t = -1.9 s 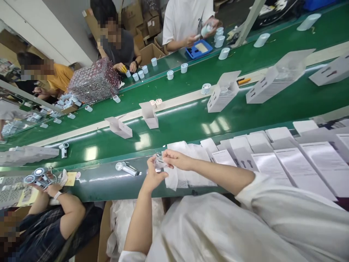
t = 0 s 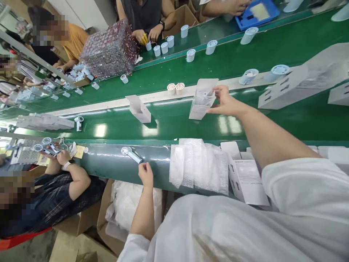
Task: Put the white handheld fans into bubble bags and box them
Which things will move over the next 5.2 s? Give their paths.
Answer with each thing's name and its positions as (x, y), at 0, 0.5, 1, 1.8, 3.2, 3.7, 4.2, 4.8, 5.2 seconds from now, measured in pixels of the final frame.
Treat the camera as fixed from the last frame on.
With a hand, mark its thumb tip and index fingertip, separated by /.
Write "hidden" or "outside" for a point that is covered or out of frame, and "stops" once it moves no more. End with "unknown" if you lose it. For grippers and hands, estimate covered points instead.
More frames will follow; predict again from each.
white handheld fan: (132, 154) (132, 154) (143, 150) (193, 171) (211, 212) (210, 194) (210, 189) (205, 197) (209, 199)
bubble bag: (177, 165) (177, 165) (177, 165) (160, 160) (183, 150) (177, 159) (175, 165) (176, 174) (186, 175)
left hand: (152, 163)/(151, 165) (165, 175)/(167, 174) (156, 164)/(156, 161) (164, 163)/(164, 162) (176, 154)/(170, 160) (184, 170)/(182, 175) (199, 191)/(200, 192) (196, 195)/(197, 196) (191, 193)/(190, 197)

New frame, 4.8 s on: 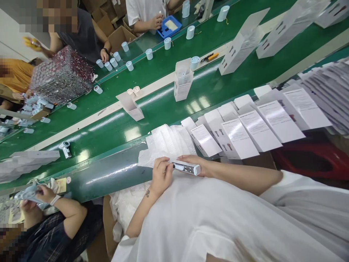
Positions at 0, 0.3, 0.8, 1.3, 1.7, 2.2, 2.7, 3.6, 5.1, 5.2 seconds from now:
white handheld fan: (181, 167) (181, 165) (159, 147) (147, 113) (141, 97) (149, 102) (150, 103) hidden hidden hidden
bubble bag: (153, 159) (161, 157) (159, 144) (146, 111) (140, 95) (149, 102) (150, 103) hidden hidden hidden
bubble bag: hidden hidden hidden (157, 149) (157, 149) (158, 151) (149, 152) (152, 157) (136, 158) (136, 158)
white fan box: (131, 106) (131, 106) (131, 106) (141, 103) (140, 97) (147, 101) (154, 106) stops
left hand: (171, 166)/(172, 167) (168, 168)/(169, 171) (167, 156)/(153, 140) unknown
right hand: (175, 161)/(178, 160) (182, 157)/(184, 160) (164, 132)/(167, 137) (143, 106)/(137, 98) (146, 106)/(143, 97) (153, 109)/(149, 96) (159, 167)/(154, 158) (168, 163)/(167, 152) (143, 147)/(146, 146) (142, 146)/(142, 141)

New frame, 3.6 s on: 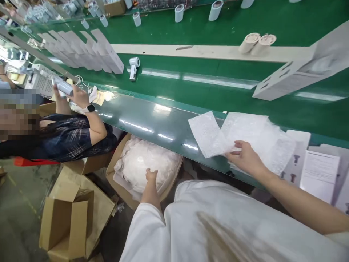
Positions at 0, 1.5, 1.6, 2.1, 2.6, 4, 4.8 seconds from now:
white handheld fan: hidden (172, 124) (172, 121) (236, 121) (247, 162) (262, 153) (214, 121)
bubble bag: (207, 134) (207, 121) (207, 121) (207, 121) (222, 124) (239, 122) (218, 116)
left hand: (154, 164)/(153, 168) (176, 136)/(173, 142) (174, 133)/(168, 134) (212, 145)/(207, 138) (220, 147)/(219, 146) (260, 154)/(256, 154) (214, 126)/(202, 114)
right hand: (226, 154)/(233, 142) (217, 115)/(218, 117) (215, 113)/(215, 108) (233, 120)/(229, 122) (249, 161)/(228, 145) (251, 146)/(252, 147) (219, 107)/(217, 116)

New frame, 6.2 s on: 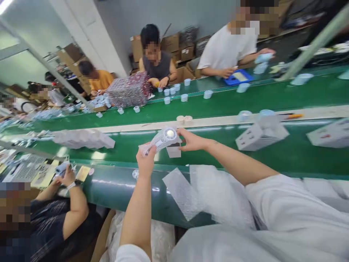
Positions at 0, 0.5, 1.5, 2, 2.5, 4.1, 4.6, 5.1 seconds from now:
white handheld fan: (161, 140) (212, 135) (218, 135) hidden hidden hidden hidden hidden
white handheld fan: (136, 175) (136, 175) (136, 175) (140, 182) (159, 188) hidden (218, 223) (218, 215)
bubble bag: (161, 140) (211, 133) (218, 135) hidden hidden hidden hidden hidden
bubble bag: (183, 193) (183, 193) (188, 194) (182, 192) (182, 192) (185, 190) (188, 189) (187, 200)
white fan box: (174, 146) (206, 141) (215, 135) (226, 139) stops
left hand: (154, 145)/(151, 143) (201, 136)/(207, 132) (176, 172)/(176, 170) (145, 184)/(144, 189) (176, 202)/(170, 197) (206, 211)/(191, 195) (202, 215)/(202, 211) (201, 210)/(203, 208)
right hand: (180, 149)/(175, 138) (210, 146)/(208, 135) (218, 140)/(219, 127) (187, 146)/(187, 141) (161, 193)/(161, 183) unknown

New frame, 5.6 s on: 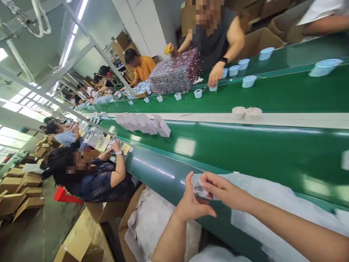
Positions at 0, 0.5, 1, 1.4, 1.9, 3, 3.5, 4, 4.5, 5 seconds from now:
white handheld fan: (201, 187) (186, 184) (196, 136) (245, 130) (257, 130) hidden hidden hidden hidden hidden
bubble bag: (203, 186) (185, 183) (195, 136) (241, 129) (254, 128) hidden hidden hidden hidden hidden
bubble bag: hidden hidden hidden hidden hidden hidden (162, 223) (187, 206) (197, 188) (231, 197)
white fan box: (162, 127) (162, 126) (198, 129) (248, 134) (273, 132) (274, 154) hidden hidden hidden hidden
left hand: (217, 206)/(200, 177) (168, 182)/(172, 183) (178, 141)/(177, 137) (228, 133)/(234, 130) (253, 148)/(262, 139) (169, 235)/(161, 230) (161, 228)/(159, 223) (161, 195)/(159, 194) (187, 184)/(187, 182) (222, 207)/(219, 198)
right hand: (202, 184)/(208, 190) (164, 130)/(163, 119) unknown

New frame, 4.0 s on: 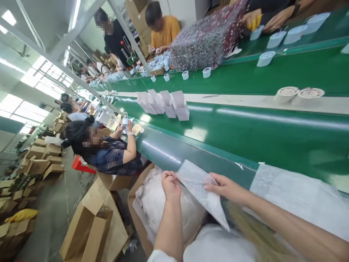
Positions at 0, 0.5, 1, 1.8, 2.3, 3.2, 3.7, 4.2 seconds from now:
white handheld fan: hidden hidden hidden hidden (204, 162) (204, 162) (205, 164) (304, 244)
bubble bag: (202, 189) (219, 173) (264, 186) outside outside (196, 181) (184, 173) (264, 183)
left hand: (174, 176)/(172, 174) (209, 168)/(207, 166) (250, 196)/(244, 186) outside outside (197, 203)/(197, 196) (186, 172)/(186, 173) (263, 210)/(261, 207)
right hand: (205, 188)/(204, 186) (265, 185)/(256, 179) (334, 189)/(322, 178) outside outside (193, 166)/(196, 168) (203, 168)/(208, 160) (316, 248)/(272, 206)

